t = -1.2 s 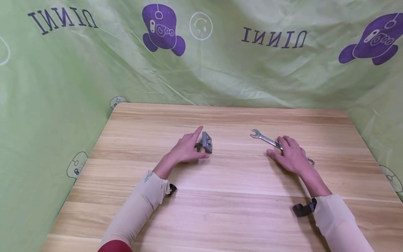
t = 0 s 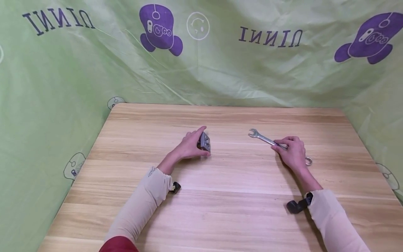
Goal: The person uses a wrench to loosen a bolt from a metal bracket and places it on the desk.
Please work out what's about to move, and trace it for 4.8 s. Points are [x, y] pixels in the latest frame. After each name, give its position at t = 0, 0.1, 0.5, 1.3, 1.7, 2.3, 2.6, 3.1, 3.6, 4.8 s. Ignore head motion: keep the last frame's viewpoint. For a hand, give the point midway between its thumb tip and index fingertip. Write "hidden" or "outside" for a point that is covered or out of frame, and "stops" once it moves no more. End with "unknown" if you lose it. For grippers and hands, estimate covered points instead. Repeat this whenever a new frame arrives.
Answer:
silver combination wrench: [280, 146] [279, 146] [280, 147] [278, 146] [272, 143] [257, 139] [248, 140] [246, 142] [243, 146] [246, 167]
square gray metal bracket: [205, 142] [204, 142] [205, 142] [203, 143] [203, 141] [204, 136] [204, 134] [206, 134] [208, 138] [223, 194]
silver hex bolt: [207, 142] [207, 142] [207, 142] [206, 143] [205, 140] [206, 134] [205, 132] [206, 133] [209, 136] [223, 193]
left hand: [208, 140] [208, 140] [209, 140] [208, 144] [207, 141] [207, 137] [207, 136] [210, 137] [213, 140] [225, 200]
right hand: [276, 144] [276, 144] [276, 145] [275, 142] [265, 138] [247, 135] [239, 138] [237, 141] [233, 145] [238, 177]

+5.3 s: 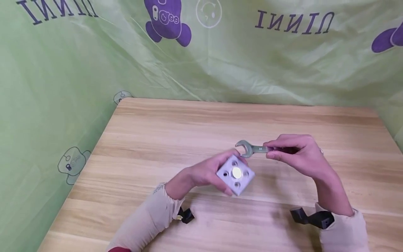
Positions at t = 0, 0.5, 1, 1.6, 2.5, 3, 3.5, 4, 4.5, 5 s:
silver combination wrench: [279, 149] [265, 148] [268, 149] [269, 151] [268, 175] [280, 168] [271, 148] [259, 150] [262, 152] [271, 160]
square gray metal bracket: [236, 175] [216, 139] [222, 144] [227, 150] [241, 207] [237, 199] [219, 142] [214, 140] [222, 146] [236, 174]
silver hex bolt: [236, 173] [217, 137] [223, 142] [228, 149] [242, 205] [237, 198] [219, 140] [215, 138] [223, 144] [237, 171]
left hand: [239, 181] [221, 140] [226, 145] [231, 152] [242, 215] [238, 205] [224, 143] [220, 140] [227, 147] [238, 180]
right hand: [266, 154] [252, 148] [254, 149] [255, 154] [259, 187] [270, 178] [257, 147] [246, 150] [248, 152] [259, 168]

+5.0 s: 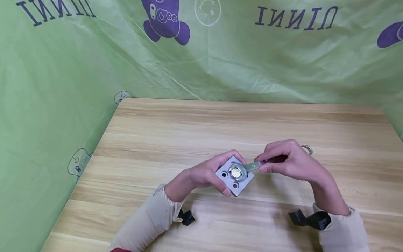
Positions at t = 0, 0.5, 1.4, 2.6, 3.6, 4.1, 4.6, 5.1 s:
silver combination wrench: [271, 161] [265, 176] [281, 152] [314, 148] [323, 150] [322, 152] [321, 153] [323, 156]
square gray metal bracket: [235, 176] [235, 203] [227, 172] [222, 154] [222, 153] [220, 151] [217, 149] [215, 137]
silver hex bolt: [236, 173] [236, 202] [228, 170] [224, 153] [224, 152] [222, 150] [220, 147] [217, 135]
left hand: [237, 182] [235, 210] [228, 178] [226, 159] [225, 158] [223, 156] [221, 152] [220, 139]
right hand: [259, 169] [255, 188] [271, 155] [301, 141] [308, 143] [308, 144] [308, 146] [301, 131]

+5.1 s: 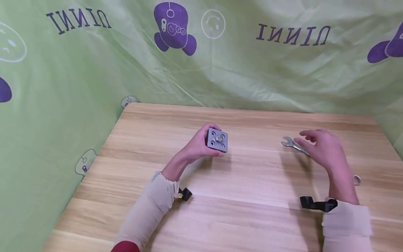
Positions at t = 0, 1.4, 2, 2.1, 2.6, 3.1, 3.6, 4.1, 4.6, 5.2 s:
square gray metal bracket: [217, 140] [229, 126] [231, 132] [232, 132] [232, 135] stops
silver hex bolt: [219, 139] [231, 126] [235, 131] [235, 132] [235, 134] [236, 136] stops
left hand: [222, 142] [235, 128] [238, 133] [238, 134] [238, 137] stops
right hand: [299, 137] [233, 125] [237, 132] [236, 133] [236, 136] [235, 138] [236, 137] stops

